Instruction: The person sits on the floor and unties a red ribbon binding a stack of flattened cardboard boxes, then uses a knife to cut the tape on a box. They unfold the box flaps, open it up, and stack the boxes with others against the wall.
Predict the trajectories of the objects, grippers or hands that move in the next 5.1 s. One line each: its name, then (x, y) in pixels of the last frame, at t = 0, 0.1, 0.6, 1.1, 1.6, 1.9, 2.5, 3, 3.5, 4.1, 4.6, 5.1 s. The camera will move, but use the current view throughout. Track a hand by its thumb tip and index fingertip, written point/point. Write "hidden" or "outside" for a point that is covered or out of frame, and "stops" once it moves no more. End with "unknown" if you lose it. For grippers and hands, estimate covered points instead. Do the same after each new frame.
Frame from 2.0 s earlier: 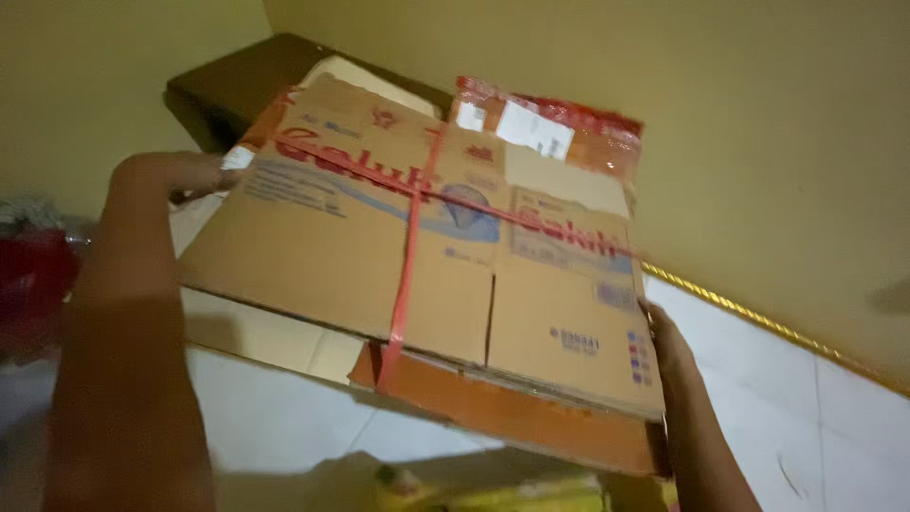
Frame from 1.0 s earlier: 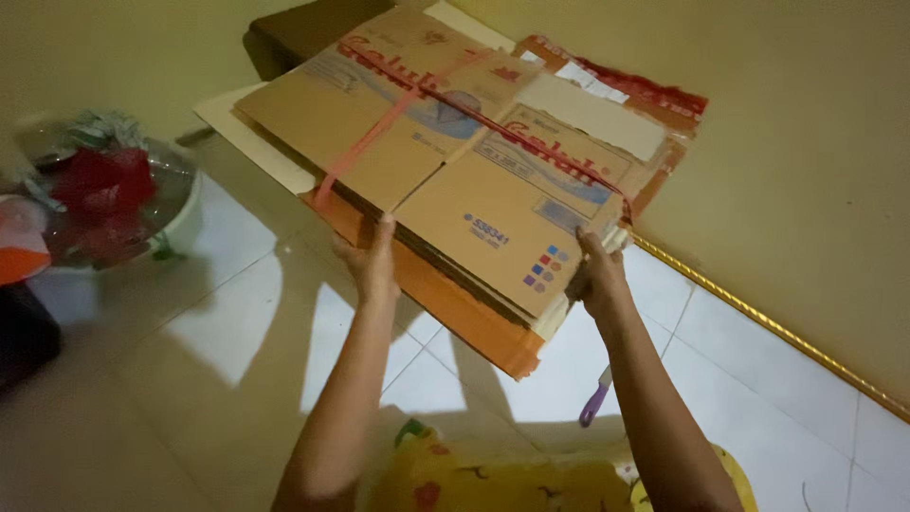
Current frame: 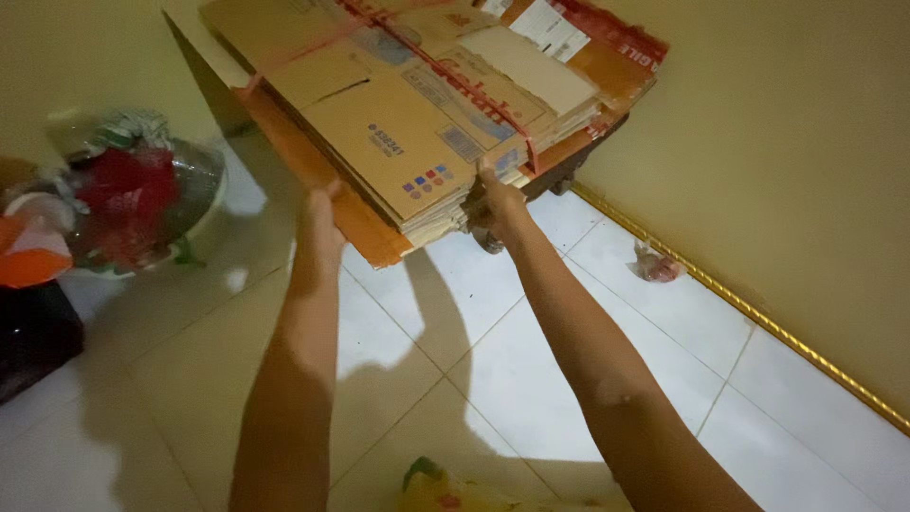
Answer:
stack of flattened cardboard boxes: (427, 92) (426, 95) (411, 89) (359, 92) (359, 92) (359, 92) (359, 92) (359, 92) (359, 92) (430, 131) (508, 167) (492, 181)
knife with purple handle: (646, 464) (646, 464) (646, 464) (646, 464) (646, 464) (654, 393) (630, 321) (696, 358) stops
red plastic ribbon: (377, 20) (376, 24) (367, 33) (417, 89) (417, 89) (417, 89) (417, 89) (417, 89) (417, 89) (386, 58) (484, 79) (476, 102)
left hand: (334, 181)/(332, 169) (348, 197)/(351, 185) (348, 216)/(368, 209) (405, 231)/(412, 226) (540, 343)/(536, 340) (532, 365)/(527, 361) (545, 341)/(539, 340) (565, 295)/(559, 292) (569, 207)/(570, 201) (312, 189)/(296, 174) (275, 169)/(306, 184) (261, 153)/(284, 158)
right hand: (484, 161)/(477, 187) (487, 165)/(479, 192) (533, 252)/(548, 250) (631, 302)/(625, 298) (692, 414)/(691, 411) (729, 460)/(751, 457) (708, 455)/(708, 459) (734, 441)/(737, 439) (718, 271)/(722, 266) (498, 196)/(512, 195) (661, 226)/(668, 215) (695, 223)/(689, 233)

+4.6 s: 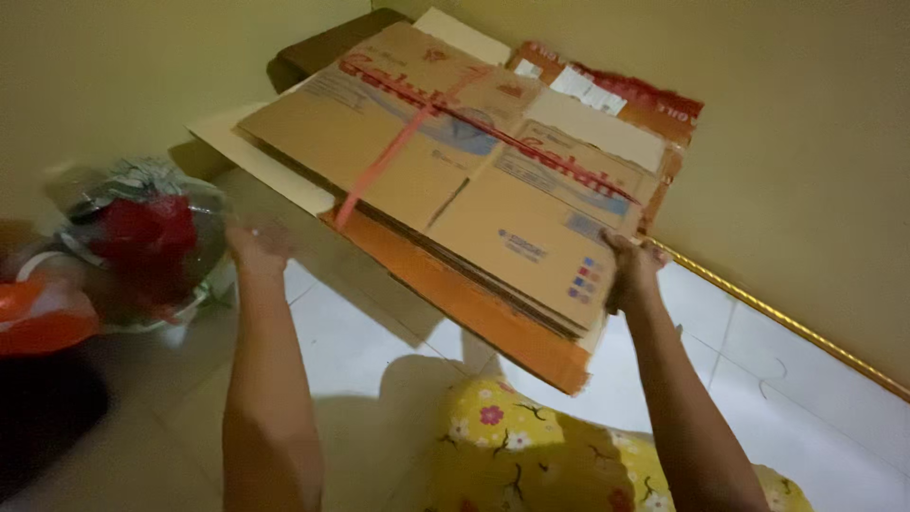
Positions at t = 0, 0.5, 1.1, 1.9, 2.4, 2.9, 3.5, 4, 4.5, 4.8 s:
stack of flattened cardboard boxes: (462, 185) (448, 199) (453, 214) (507, 266) (463, 282) (553, 239) (656, 319) (707, 355) (663, 433) (748, 427)
red plastic ribbon: (431, 107) (426, 129) (421, 146) (470, 282) (429, 308) (521, 284) (679, 287) (741, 314) (672, 395) hidden
left hand: (224, 207)/(259, 219) (207, 192)/(232, 194) (251, 130)/(234, 127) (350, 215)/(329, 211) (366, 223)/(351, 219) (407, 162)/(402, 155) (480, 219)/(483, 208) (519, 235)/(522, 225) (508, 321)/(514, 307) (545, 320)/(545, 309)
right hand: (608, 232)/(614, 221) (638, 227)/(634, 235) (641, 238)/(644, 245) (714, 329)/(733, 290) (663, 339)/(691, 319) (851, 356)/outside (907, 506)/outside (824, 444)/(853, 444) (767, 368)/(797, 356) outside

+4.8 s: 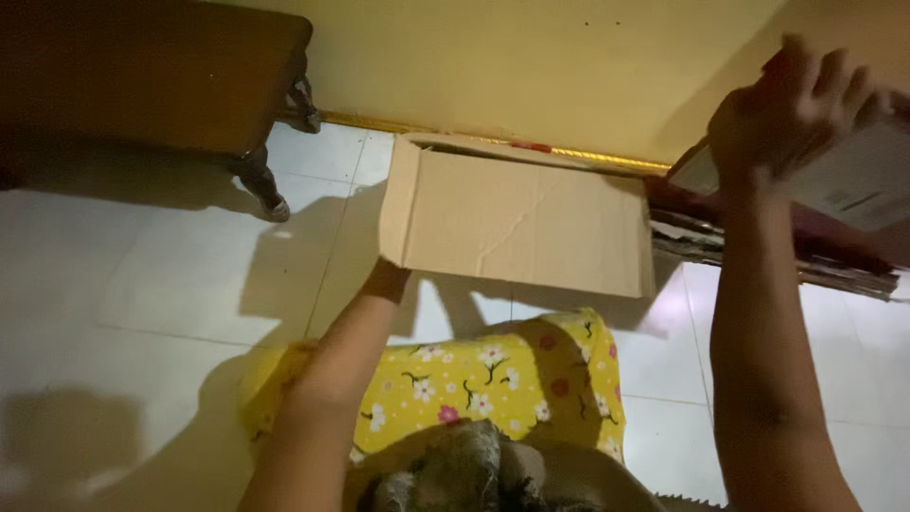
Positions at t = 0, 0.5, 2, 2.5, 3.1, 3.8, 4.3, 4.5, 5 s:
stack of flattened cardboard boxes: (640, 220) (651, 202) (589, 259) (562, 278) (582, 261) (569, 264) (560, 240) (561, 269) (540, 264)
knife with purple handle: hidden hidden (308, 187) (349, 226) (331, 201) (321, 202) (329, 238) (369, 253) (373, 232)
red plastic ribbon: hidden hidden (567, 206) (543, 225) (558, 222) (542, 220) (529, 218) (537, 243) (541, 236)
left hand: (451, 211)/(448, 200) (479, 259)/(474, 251) (319, 205)/(323, 204) (371, 245)/(352, 237) (348, 235)/(342, 227) (322, 239)/(325, 233) (335, 260)/(336, 258) (359, 267)/(358, 270) (373, 245)/(368, 236)
right hand: (792, 87)/(783, 58) (809, 54)/(792, 16) (655, 177)/(643, 158) (567, 229)/(572, 220) (579, 260)/(593, 247) (546, 363)/(555, 329) (529, 363)/(529, 350) (526, 357)/(502, 317) (558, 329)/(564, 314)

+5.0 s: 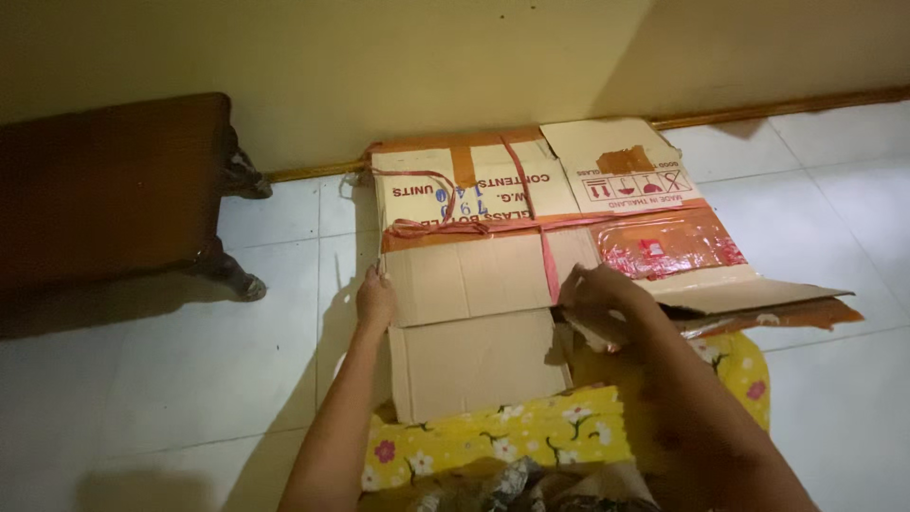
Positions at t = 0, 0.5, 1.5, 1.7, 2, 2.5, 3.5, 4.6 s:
knife with purple handle: (380, 265) (358, 272) (353, 281) (350, 287) (344, 300) (356, 288) (334, 315) (334, 315)
red plastic ribbon: (537, 223) (528, 229) (526, 225) (525, 220) (515, 230) (516, 228) (484, 218) (525, 207)
left hand: (383, 275)/(377, 267) (367, 284)/(360, 270) (365, 285)/(363, 283) (363, 290)/(362, 284) (350, 317)/(347, 309) (359, 299)/(355, 293) (389, 245)/(396, 234) (542, 184)/(544, 184)
right hand: (578, 306)/(580, 291) (556, 274)/(556, 254) (551, 298)/(556, 288) (547, 298)/(557, 293) (539, 265)/(544, 261) (476, 236)/(480, 233) (454, 227)/(455, 230) (457, 236)/(456, 235)

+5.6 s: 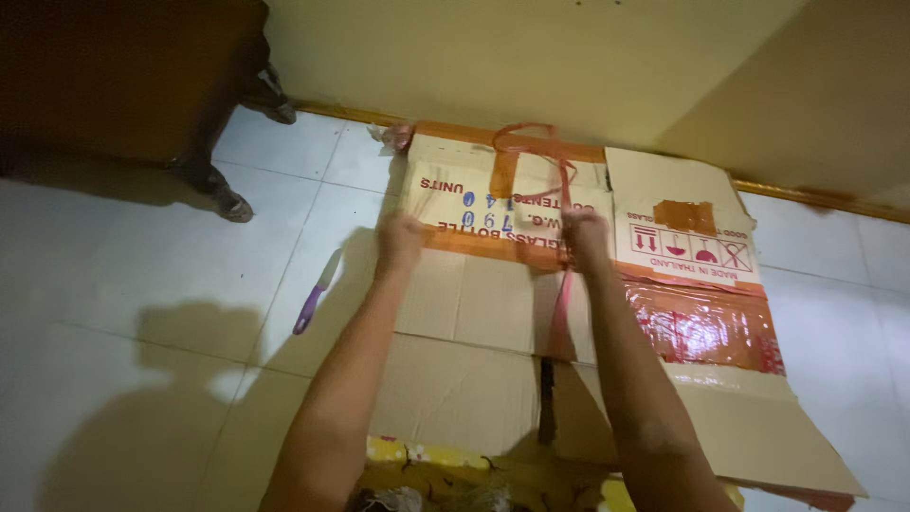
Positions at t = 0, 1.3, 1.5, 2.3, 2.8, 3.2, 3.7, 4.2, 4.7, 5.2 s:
red plastic ribbon: (563, 220) (554, 242) (559, 250) (586, 249) (605, 301) (624, 312) (785, 343) (743, 414) (796, 448) (528, 294)
left hand: (412, 224)/(414, 224) (538, 229)/(539, 220) (552, 243)/(562, 229) (590, 237)/(574, 229) (670, 373)/(714, 334) (540, 298)/(558, 268) (587, 352)/(612, 314) (538, 296)/(541, 280) (539, 310)/(530, 309) (522, 318)/(515, 315)
right hand: (569, 217)/(569, 228) (585, 266)/(588, 251) (574, 266)/(578, 261) (633, 283)/(629, 286) (561, 348)/(585, 298) (714, 317)/(689, 336) (789, 325)/(762, 342) (697, 391)/(704, 393) (773, 367)/(808, 359) (677, 395)/(684, 391)

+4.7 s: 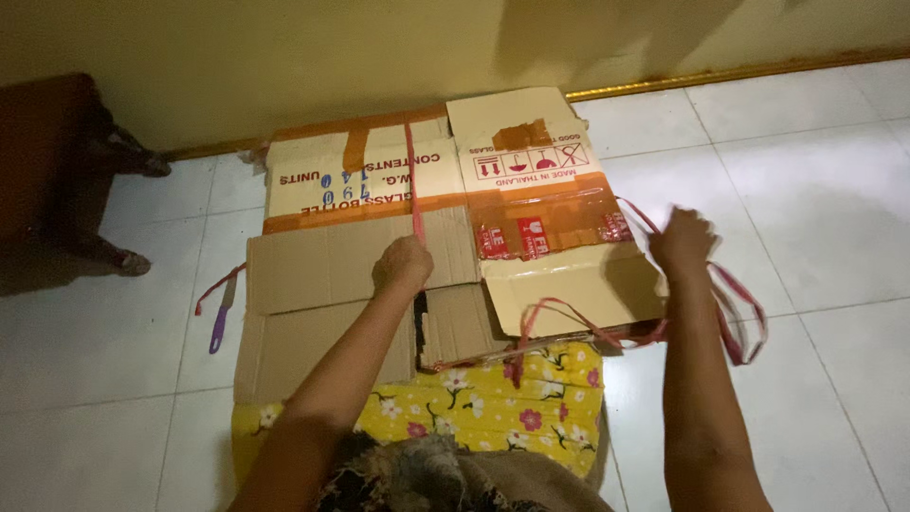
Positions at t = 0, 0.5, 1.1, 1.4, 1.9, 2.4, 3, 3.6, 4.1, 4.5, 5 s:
red plastic ribbon: (668, 292) (418, 245) (420, 238) (432, 223) (440, 243) (446, 237) (421, 236) (377, 272) (345, 235) (208, 262) (268, 234)
left hand: (420, 252)/(416, 255) (418, 267)/(415, 268) (426, 261)/(417, 259) (438, 279)/(432, 273) (439, 273)/(440, 282) (433, 243)/(438, 254) (321, 150)/(374, 147) (313, 170)/(370, 170) (362, 233)/(371, 233) (143, 172)/(149, 160) (259, 253)/(242, 239)
right hand: (648, 235)/(673, 217) (573, 286)/(579, 282) (505, 233)/(512, 223) (440, 221)/(452, 224) (447, 219)/(441, 220) (442, 268)/(445, 279) (424, 288)/(428, 315) (419, 353)/(452, 373) (391, 265)/(388, 248) (343, 298)/(341, 264) (308, 232)/(297, 219)

